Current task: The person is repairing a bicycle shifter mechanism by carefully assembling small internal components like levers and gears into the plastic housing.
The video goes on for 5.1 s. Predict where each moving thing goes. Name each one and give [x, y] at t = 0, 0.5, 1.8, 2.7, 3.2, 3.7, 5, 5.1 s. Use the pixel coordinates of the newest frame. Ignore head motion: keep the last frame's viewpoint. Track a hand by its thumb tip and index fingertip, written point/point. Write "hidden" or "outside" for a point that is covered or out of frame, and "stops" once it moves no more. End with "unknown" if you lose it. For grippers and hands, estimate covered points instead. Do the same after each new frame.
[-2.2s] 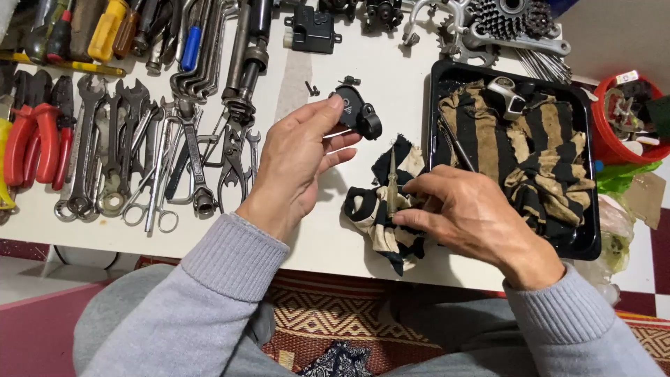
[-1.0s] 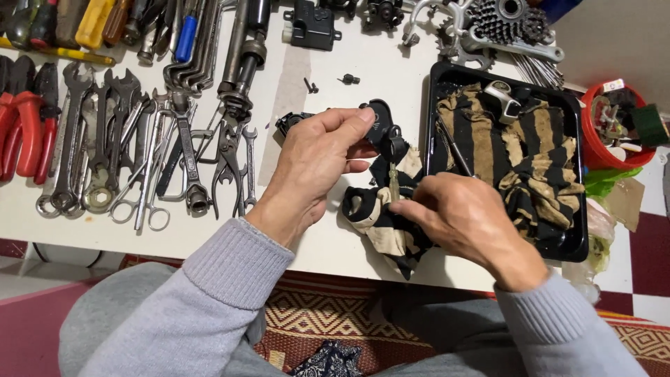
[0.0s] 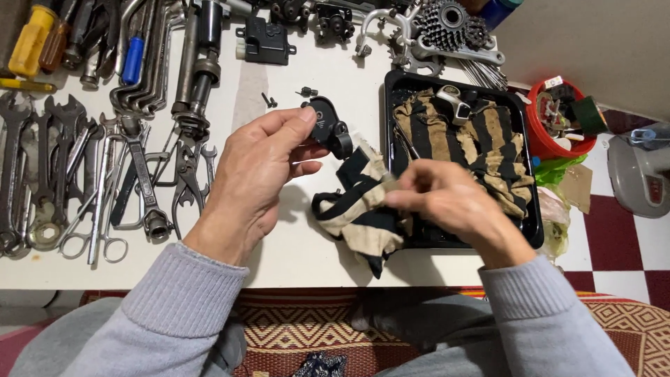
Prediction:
black plastic shifter housing with clamp: [329, 125] [340, 127] [352, 147] [367, 156] [375, 169] [377, 167] [376, 181] [375, 179]
black and cream striped rag: [361, 212] [367, 216] [427, 154] [403, 146] [397, 171] [395, 176] [391, 160] [396, 160]
small pointed metal tool: [392, 185] [414, 177] hidden hidden hidden hidden hidden hidden
left hand: [313, 113]/[323, 116] [325, 116]/[335, 122] [342, 131]/[351, 135] [358, 141]/[369, 146] [385, 185]/[391, 168] [381, 182]/[389, 157] [380, 184]/[385, 165] [380, 183]/[380, 161]
right hand: [391, 196]/[405, 198] [421, 196]/[434, 193] [463, 148]/[467, 123] [412, 145]/[414, 129] [397, 169]/[404, 154] [393, 169]/[384, 138] [392, 168]/[407, 162] [401, 165]/[419, 153]

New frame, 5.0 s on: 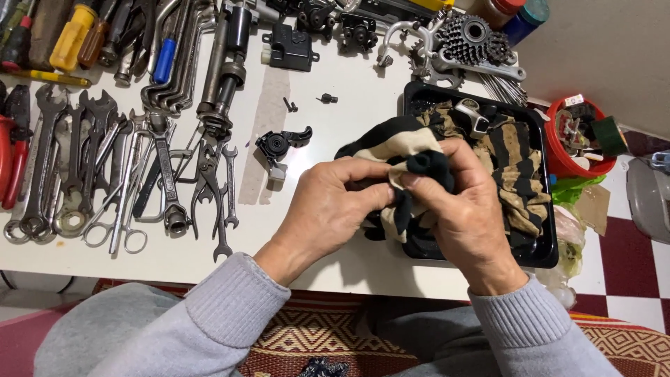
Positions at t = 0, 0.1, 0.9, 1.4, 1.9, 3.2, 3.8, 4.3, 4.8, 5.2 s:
black plastic shifter housing with clamp: [392, 186] [391, 184] [383, 167] [391, 171] [387, 163] [385, 180] [389, 173] [375, 159] [367, 140] [377, 162]
black and cream striped rag: [406, 168] [411, 168] [419, 162] [424, 169] [419, 163] [414, 168] [417, 177] [406, 183] [423, 176] [396, 167]
left hand: [396, 190]/[401, 172] [395, 189]/[396, 167] [378, 183]/[378, 137] [396, 187]/[388, 157] [382, 183]/[377, 150] [395, 196]/[392, 170] [392, 188]/[390, 160] [386, 174]/[376, 153] [372, 152]/[363, 122] [378, 174]/[393, 148]
right hand: [408, 175]/[423, 170] [417, 173]/[435, 162] [416, 173]/[431, 147] [421, 163]/[431, 142] [431, 159]/[441, 144] [419, 157]/[426, 146] [424, 155]/[434, 145] [411, 167]/[426, 145] [452, 151]/[461, 138] [402, 182]/[407, 146]

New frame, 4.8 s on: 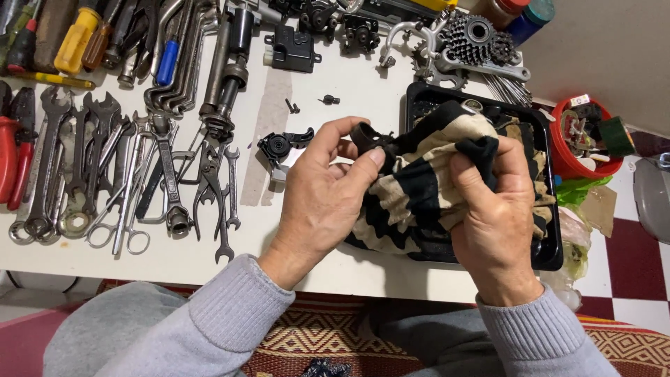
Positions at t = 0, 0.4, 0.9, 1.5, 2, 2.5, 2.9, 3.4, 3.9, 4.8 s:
black plastic shifter housing with clamp: [373, 145] [383, 166] [397, 194] [390, 192] [387, 190] [392, 182] [377, 179] [384, 179] [391, 179] [385, 175]
black and cream striped rag: [429, 180] [402, 172] [428, 165] [422, 173] [421, 173] [422, 178] [418, 182] [423, 181] [428, 187] [420, 179]
left hand: [378, 157]/[368, 126] [384, 179]/[400, 153] [400, 203]/[410, 164] [400, 195]/[403, 185] [401, 194]/[407, 179] [402, 188]/[410, 175] [397, 181]/[405, 174] [393, 179]/[389, 180] [399, 190]/[405, 171] [392, 185]/[399, 161]
right hand: [459, 156]/[468, 143] [408, 187]/[413, 151] [436, 154]/[432, 134] [431, 158]/[424, 139] [428, 162]/[425, 133] [433, 157]/[432, 138] [430, 159]/[430, 153] [430, 167]/[441, 156] [439, 164]/[441, 134] [419, 182]/[431, 163]

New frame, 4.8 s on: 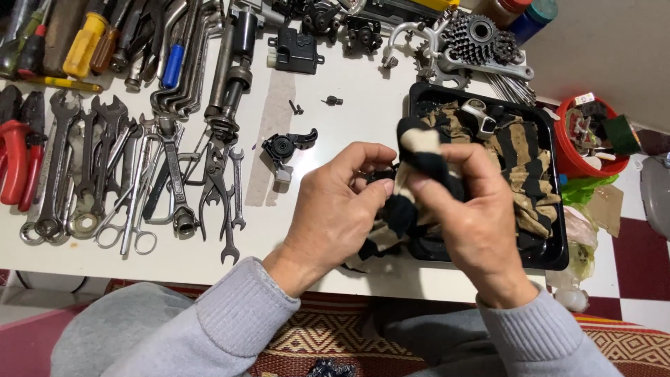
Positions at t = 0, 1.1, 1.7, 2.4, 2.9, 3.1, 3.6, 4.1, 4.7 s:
black plastic shifter housing with clamp: [381, 175] [385, 175] [404, 175] [415, 179] [403, 190] [401, 182] [398, 190] [401, 174] [402, 161]
black and cream striped rag: [417, 178] [423, 186] [431, 168] [436, 188] [432, 187] [435, 181] [419, 180] [442, 186] [404, 224]
left hand: [389, 184]/[395, 160] [399, 184]/[402, 160] [395, 179]/[402, 157] [417, 202]/[419, 162] [402, 184]/[410, 161] [417, 197]/[409, 159] [398, 164]/[419, 174] [389, 158]/[410, 176] [389, 160]/[407, 164]
right hand: [415, 181]/[428, 162] [446, 156]/[437, 124] [446, 168]/[451, 145] [451, 160]/[447, 132] [443, 162]/[441, 134] [441, 159]/[444, 144] [430, 179]/[436, 155] [461, 158]/[470, 140] [414, 181]/[424, 162]

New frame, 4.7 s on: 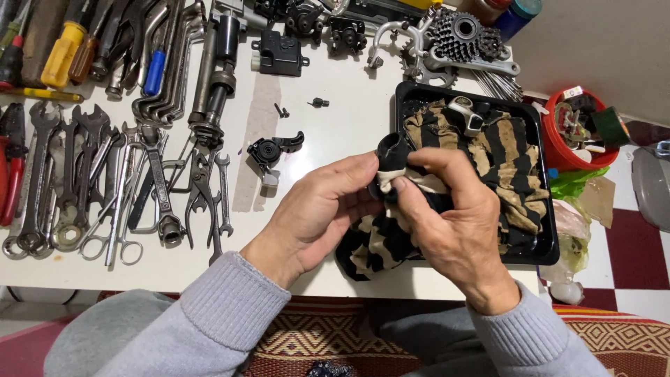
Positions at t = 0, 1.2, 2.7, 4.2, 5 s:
black plastic shifter housing with clamp: [388, 162] [391, 159] [395, 162] [394, 182] [379, 175]
left hand: [375, 161]/[395, 164] [383, 172]/[392, 149] [386, 178]/[392, 148] [385, 174]/[407, 170] [367, 155]/[394, 163]
right hand: [401, 182]/[411, 163] [393, 190]/[399, 180] [397, 190]/[397, 188] [417, 173]/[416, 171] [429, 176]/[431, 173]

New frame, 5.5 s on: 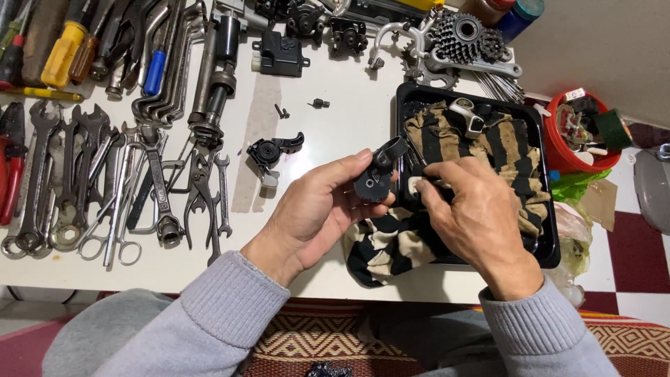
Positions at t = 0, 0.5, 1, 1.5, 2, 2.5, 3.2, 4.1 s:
right hand: [420, 182]/[431, 171] [395, 200]/[390, 180] [377, 234]/[383, 211] [414, 189]/[416, 143] [414, 192]/[411, 178] [408, 199]/[406, 186] [403, 205]/[405, 201] [402, 204]/[405, 202]

